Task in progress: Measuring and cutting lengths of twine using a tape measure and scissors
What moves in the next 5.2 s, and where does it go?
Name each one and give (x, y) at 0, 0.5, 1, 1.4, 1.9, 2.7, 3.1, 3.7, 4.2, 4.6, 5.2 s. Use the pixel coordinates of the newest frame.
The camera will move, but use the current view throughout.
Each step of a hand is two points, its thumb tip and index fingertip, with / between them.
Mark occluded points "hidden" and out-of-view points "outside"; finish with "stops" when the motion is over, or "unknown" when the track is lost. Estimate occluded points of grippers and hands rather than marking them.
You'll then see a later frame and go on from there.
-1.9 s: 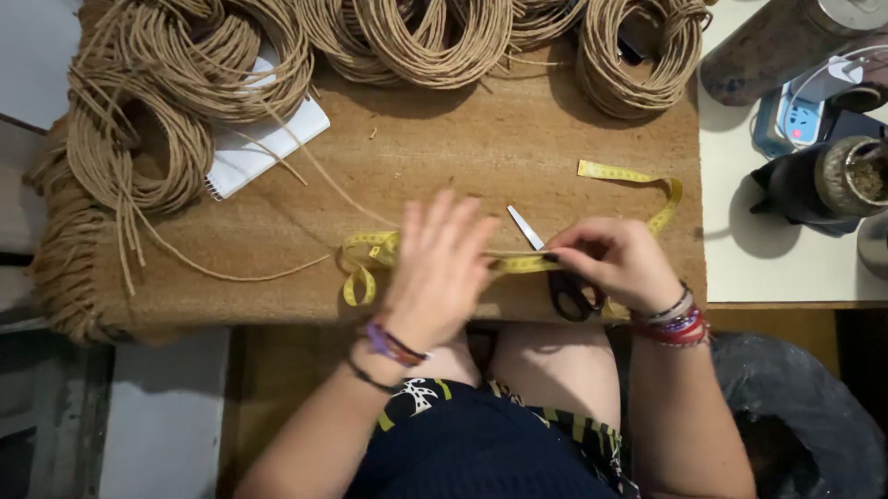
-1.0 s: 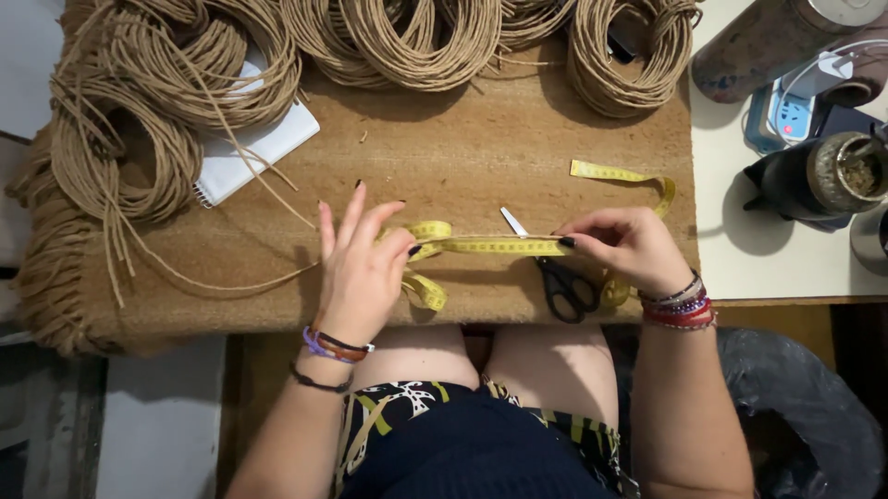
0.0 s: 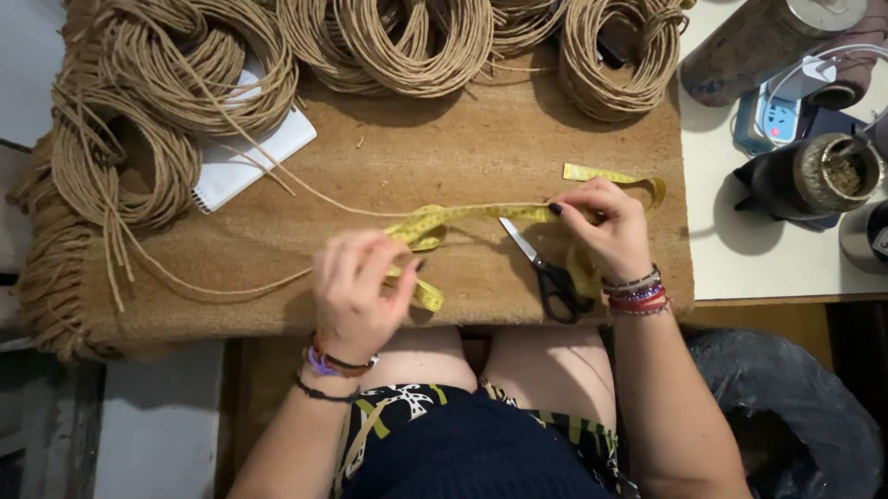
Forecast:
yellow tape measure: (479, 212) (452, 232) (480, 177) stops
length of brown twine: (472, 207) (473, 173) (511, 206) (526, 276) (556, 382) (509, 412) (492, 370) (506, 378) (520, 401) (530, 431) (514, 423)
left hand: (416, 265)/(408, 250) (415, 266)/(417, 258) (559, 313)/(566, 298) (555, 336)/(554, 330) (540, 382)/(555, 390) (517, 401)/(524, 386) (408, 328)/(418, 313) (372, 369)/(375, 369) (439, 406)/(435, 406) (541, 461)/(530, 423) (520, 446)/(517, 371)
right hand: (554, 208)/(555, 199) (568, 192)/(570, 184) (600, 237)/(602, 228) (601, 309)/(599, 300) (574, 380)/(557, 382) (512, 419)/(505, 444) (575, 400)/(561, 401) (659, 407)/(651, 403) (606, 413)/(594, 408) (533, 424)/(527, 422) (514, 427)/(511, 427)

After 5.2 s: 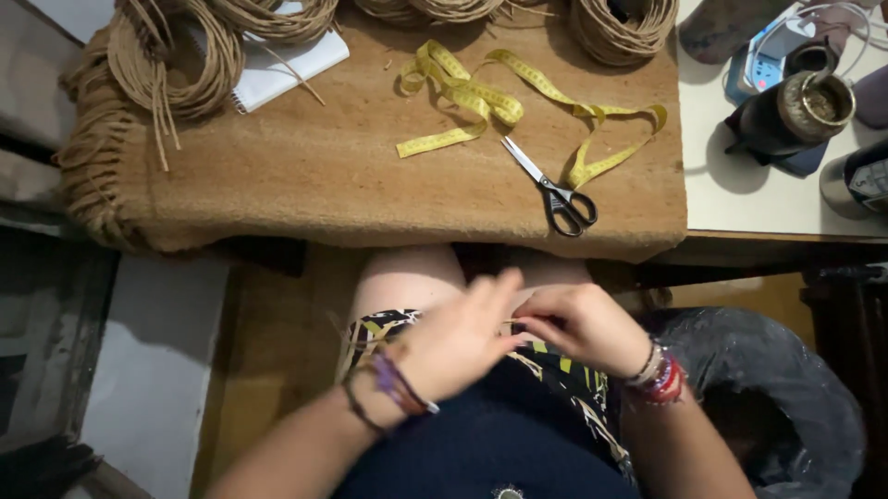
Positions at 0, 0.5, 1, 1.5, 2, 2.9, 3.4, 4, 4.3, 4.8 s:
length of brown twine: (513, 320) (512, 311) (513, 271) (488, 266) (518, 328) (513, 289) (511, 301) (518, 309) (510, 297) (492, 269)
left hand: (519, 343)/(519, 271) (495, 338)/(506, 273) (504, 275)/(532, 267) (463, 224)/(487, 228) (523, 329)/(532, 284) (443, 298)/(449, 300) (476, 320)/(471, 314) (507, 320)/(488, 319) (495, 327)/(495, 275) (513, 287)/(522, 308)
right hand: (513, 322)/(510, 325) (538, 313)/(533, 317) (526, 286)/(517, 311) (510, 289)/(493, 298) (517, 311)/(530, 320) (582, 304)/(578, 305) (554, 304)/(542, 308) (542, 311)/(546, 312) (539, 303)/(563, 309) (517, 266)/(505, 256)

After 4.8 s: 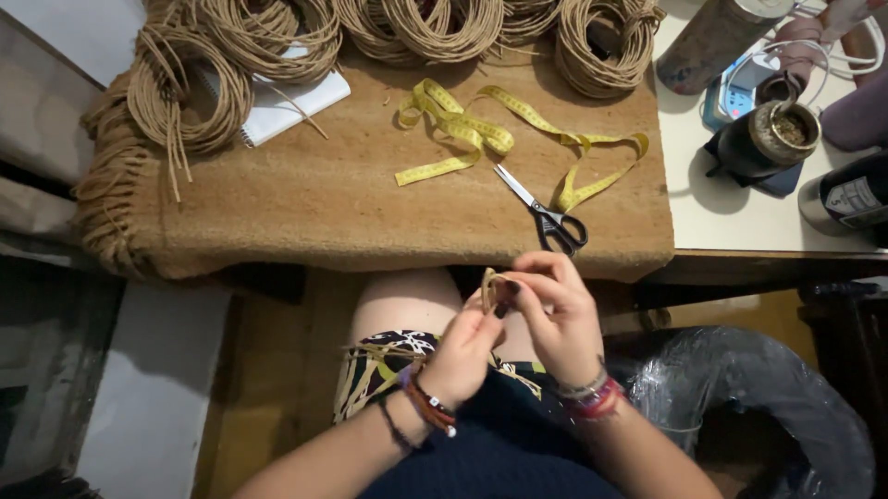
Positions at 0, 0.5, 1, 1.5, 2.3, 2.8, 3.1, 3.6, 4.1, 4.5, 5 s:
length of brown twine: (490, 288) (478, 272) (512, 315) (522, 341) (499, 299) (514, 325) (516, 338) (502, 286) (496, 260) (514, 320) (515, 345)
left hand: (511, 305)/(521, 326) (448, 236)/(464, 248) (490, 327)/(496, 300) (532, 361)/(519, 305) (413, 306)/(403, 315) (462, 327)/(453, 334) (517, 351)/(518, 300) (513, 293)/(529, 307) (477, 271)/(452, 242) (499, 335)/(498, 315) (516, 361)/(521, 310)
right hand: (514, 285)/(502, 276) (525, 304)/(512, 323) (540, 327)/(552, 335) (522, 346)/(525, 335) (597, 321)/(596, 324) (574, 328)/(571, 329) (514, 341)/(517, 321) (515, 290)/(498, 271) (546, 291)/(540, 322) (527, 322)/(537, 330) (510, 351)/(523, 345)

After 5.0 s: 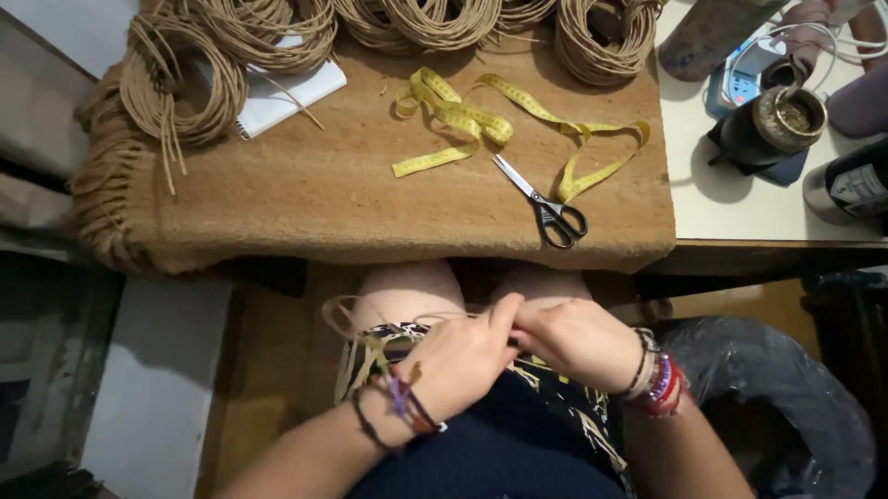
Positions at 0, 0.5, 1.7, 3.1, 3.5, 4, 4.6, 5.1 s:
black-handled scissors: (541, 204) (541, 204) (541, 204) (466, 300) (475, 289) (515, 198) stops
length of brown twine: (511, 337) (482, 321) (495, 332) (440, 305) (444, 303) (431, 299) (367, 281) (341, 279)
left hand: (512, 353)/(516, 301) (453, 337)/(458, 309) (489, 344)/(502, 276) (428, 317)/(433, 337) (437, 311)/(468, 276) (427, 306)/(462, 291) (346, 289)/(360, 255) (320, 283)/(341, 262)
right hand: (506, 342)/(519, 337) (536, 324)/(539, 321) (490, 332)/(508, 322) (468, 343)/(459, 319) (479, 341)/(478, 326) (468, 285)/(451, 254) (457, 292)/(441, 308) (456, 299)/(432, 309)

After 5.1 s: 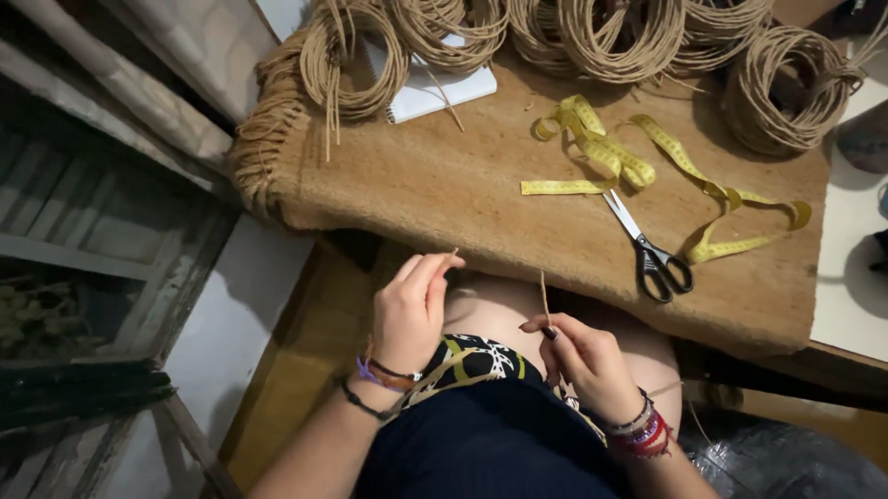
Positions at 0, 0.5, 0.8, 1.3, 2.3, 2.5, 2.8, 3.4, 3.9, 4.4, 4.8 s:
length of brown twine: (451, 277) (537, 300) (526, 301) (572, 331) (603, 356) (590, 322) (602, 375) (594, 355) (585, 346) (569, 312) (582, 337)
left hand: (434, 276)/(459, 262) (542, 299)/(575, 299) (518, 264)/(531, 284) (550, 304)/(569, 252) (558, 361)/(564, 365) (465, 296)/(461, 301) (610, 396)/(612, 361) (599, 366)/(582, 350) (556, 341)/(548, 343) (512, 306)/(509, 310) (561, 334)/(556, 332)
right hand: (555, 329)/(525, 331) (546, 338)/(543, 341) (556, 339)/(528, 335) (618, 357)/(608, 359) (656, 380)/(650, 373) (721, 377)/(710, 373) (600, 377)/(602, 378) (601, 354)/(599, 350) (632, 334)/(616, 347) (626, 335)/(619, 340) (608, 375)/(591, 303)

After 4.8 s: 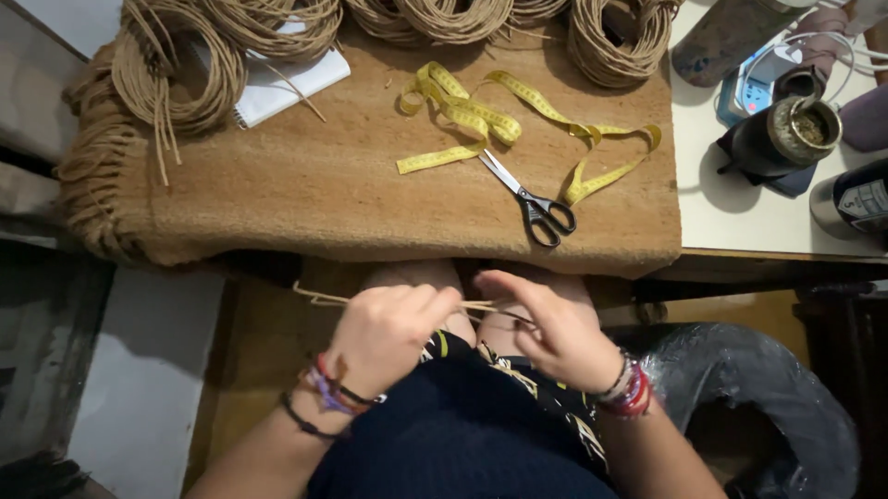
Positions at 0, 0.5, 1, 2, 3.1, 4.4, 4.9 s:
length of brown twine: (479, 305) (479, 290) (504, 309) (495, 306) (489, 277) (506, 285) (488, 299)
left hand: (454, 308)/(452, 307) (368, 284)/(378, 285) (468, 327)/(468, 323) (417, 316)/(414, 265) (364, 282)/(359, 289) (397, 303)/(405, 282) (398, 314)/(399, 311)
right hand: (513, 333)/(483, 270) (584, 306)/(571, 310) (548, 320)/(538, 312) (593, 321)/(589, 321) (637, 320)/(631, 316) (611, 313)/(606, 310) (576, 312)/(569, 315)

